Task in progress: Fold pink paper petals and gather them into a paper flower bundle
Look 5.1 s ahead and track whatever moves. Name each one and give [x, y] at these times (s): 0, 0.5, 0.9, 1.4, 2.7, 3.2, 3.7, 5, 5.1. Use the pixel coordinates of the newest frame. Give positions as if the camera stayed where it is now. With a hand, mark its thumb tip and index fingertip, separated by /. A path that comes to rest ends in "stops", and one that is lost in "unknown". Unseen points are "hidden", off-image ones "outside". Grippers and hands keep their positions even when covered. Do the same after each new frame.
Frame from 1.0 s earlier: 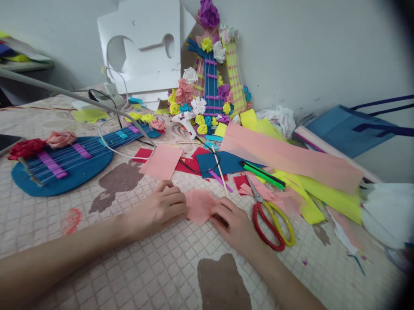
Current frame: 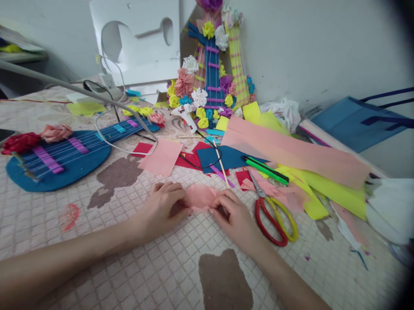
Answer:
left hand: [190, 208]/[186, 209] [188, 205]/[185, 208] [187, 205]/[186, 206] [187, 205]/[186, 207] [186, 204]/[185, 206] [192, 204]/[188, 207] [181, 207]/[189, 209] [186, 204]/[187, 196] [185, 204]/[186, 196]
right hand: [215, 209]/[213, 213] [213, 206]/[213, 210] [212, 206]/[213, 210] [211, 205]/[213, 211] [211, 206]/[213, 210] [206, 204]/[207, 203] [215, 206]/[208, 207] [214, 204]/[217, 198] [215, 203]/[218, 198]

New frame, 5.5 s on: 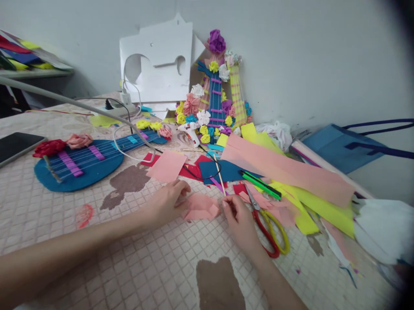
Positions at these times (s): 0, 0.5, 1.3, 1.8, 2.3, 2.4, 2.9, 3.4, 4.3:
pink paper petal, pleated: [201, 207] [202, 208] [200, 202] [197, 203] [195, 205] [196, 205] [206, 197] [207, 204] [210, 202]
left hand: [186, 201]/[188, 197] [194, 198]/[194, 198] [201, 195]/[192, 194] [191, 197]/[198, 191] [192, 198]/[193, 200] [192, 199]/[193, 201] [201, 199]/[205, 193] [191, 201]/[201, 196] [195, 200]/[202, 198]
right hand: [225, 203]/[223, 206] [216, 207]/[218, 208] [219, 204]/[217, 203] [216, 210]/[208, 207] [212, 206]/[208, 208] [211, 205]/[209, 207] [210, 212]/[213, 210] [219, 219]/[214, 220] [226, 214]/[220, 214]

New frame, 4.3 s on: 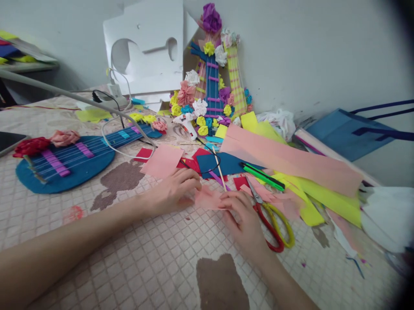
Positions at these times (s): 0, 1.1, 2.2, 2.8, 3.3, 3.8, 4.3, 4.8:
left hand: [192, 196]/[200, 194] [195, 204]/[191, 206] [193, 208]/[195, 210] [193, 205]/[195, 208] [194, 205]/[197, 205] [195, 207]/[193, 208] [193, 206]/[193, 208] [192, 206]/[196, 203]
right hand: [226, 210]/[219, 210] [219, 216]/[218, 218] [220, 215]/[220, 220] [219, 215]/[220, 219] [219, 215]/[220, 220] [220, 213]/[220, 219] [219, 212]/[220, 218] [220, 213]/[219, 212]

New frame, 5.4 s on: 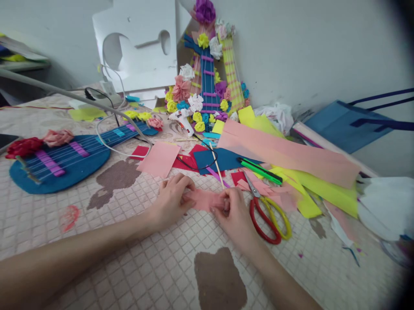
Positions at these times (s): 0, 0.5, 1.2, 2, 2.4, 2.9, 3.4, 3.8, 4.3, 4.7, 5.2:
left hand: [190, 200]/[194, 192] [189, 201]/[198, 198] [200, 204]/[199, 201] [194, 194]/[196, 197] [194, 193]/[194, 196] [192, 192]/[195, 192] [191, 190]/[193, 192] [201, 199]/[199, 201] [200, 195]/[197, 200] [198, 190]/[193, 195] [196, 190]/[192, 194]
right hand: [217, 206]/[219, 197] [214, 211]/[211, 202] [217, 206]/[211, 207] [218, 199]/[216, 204] [219, 196]/[221, 201] [217, 194]/[219, 197] [218, 194]/[219, 197] [209, 198]/[210, 201] [207, 197]/[207, 201] [211, 199]/[214, 196] [212, 196]/[214, 187]

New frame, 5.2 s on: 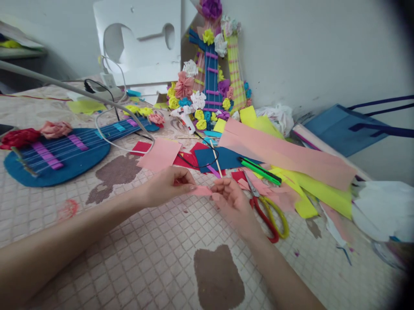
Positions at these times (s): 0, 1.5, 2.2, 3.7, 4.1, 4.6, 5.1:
pink paper petal, pleated: [202, 191] [199, 188] [202, 187] [217, 179] [259, 183] [257, 185] [255, 186]
red and yellow scissors: [263, 210] [263, 210] [263, 210] [266, 208] [260, 208] [282, 208] [258, 206]
left hand: [198, 188]/[193, 191] [190, 174]/[186, 178] [190, 167]/[189, 173] [209, 176]/[205, 179] [249, 178]/[251, 177] [243, 182]/[244, 181] [241, 182]/[243, 179]
right hand: [213, 194]/[215, 185] [213, 194]/[213, 201] [214, 194]/[215, 200] [260, 198]/[255, 198] [260, 211]/[266, 205] [279, 210]/[294, 210] [259, 208]/[267, 207]

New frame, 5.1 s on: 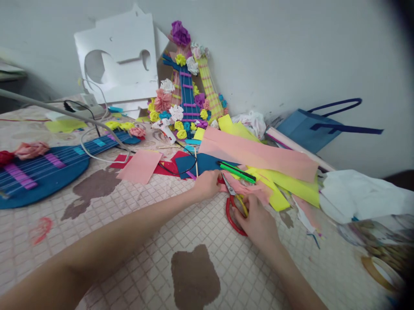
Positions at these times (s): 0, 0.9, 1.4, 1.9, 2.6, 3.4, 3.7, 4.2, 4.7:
pink paper square: [140, 166] [140, 165] [140, 165] [147, 180] [171, 193] stops
left hand: [219, 185]/[221, 182] [136, 178]/[139, 180] [138, 179]/[142, 182] [157, 202]/[157, 205] [159, 207]/[161, 212] [168, 202]/[169, 206] stops
right hand: [236, 207]/[243, 205] [183, 205]/[180, 207] [184, 209]/[181, 211] [185, 208]/[179, 197] [193, 211]/[182, 208] [182, 206]/[180, 209] [181, 204]/[180, 206] stops

